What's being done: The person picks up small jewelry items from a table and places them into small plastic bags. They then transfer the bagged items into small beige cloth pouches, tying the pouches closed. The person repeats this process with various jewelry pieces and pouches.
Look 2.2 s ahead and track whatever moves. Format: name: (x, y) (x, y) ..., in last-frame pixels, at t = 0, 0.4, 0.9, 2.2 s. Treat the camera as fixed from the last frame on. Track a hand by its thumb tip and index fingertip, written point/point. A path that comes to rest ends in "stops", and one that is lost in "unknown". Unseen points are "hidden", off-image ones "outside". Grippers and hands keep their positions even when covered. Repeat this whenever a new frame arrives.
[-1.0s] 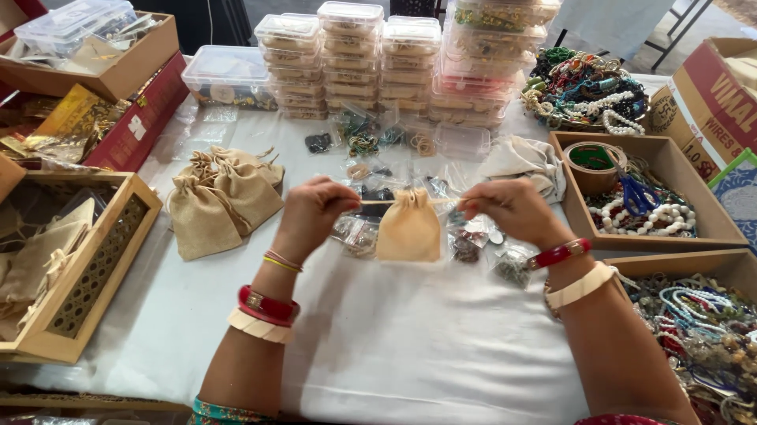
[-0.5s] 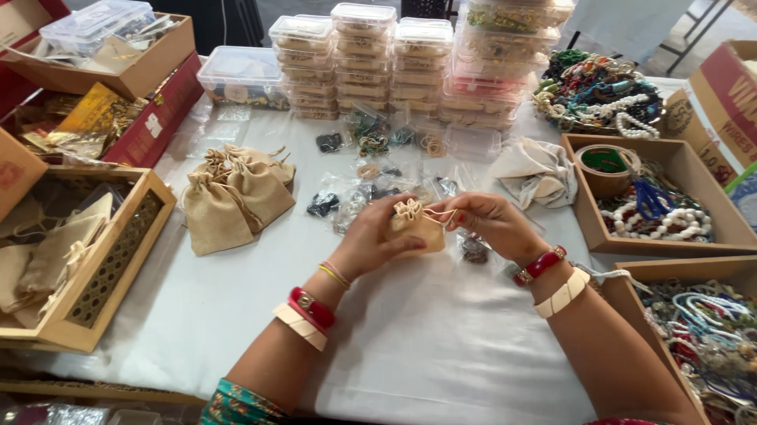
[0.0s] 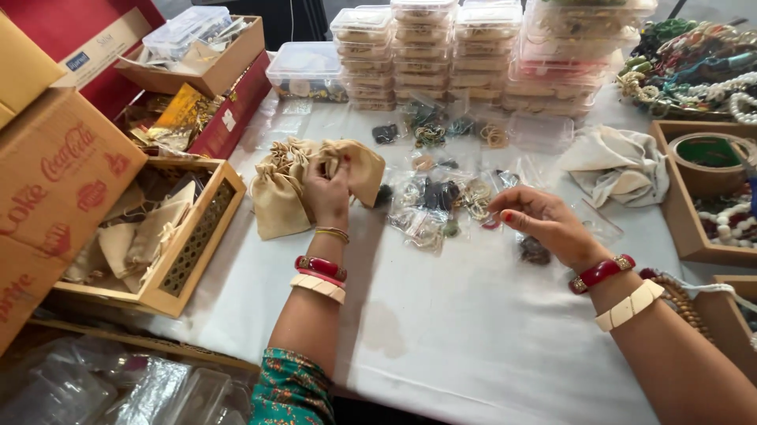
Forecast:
beige drawstring cloth pouch: (358, 171) (343, 167) stops
left hand: (347, 157)/(339, 158) (353, 157)/(310, 147) (238, 153)/(218, 156) (442, 199)/(441, 193)
right hand: (505, 213)/(493, 206) (495, 228)/(482, 218) (493, 240)/(486, 234) (495, 247)/(491, 239)

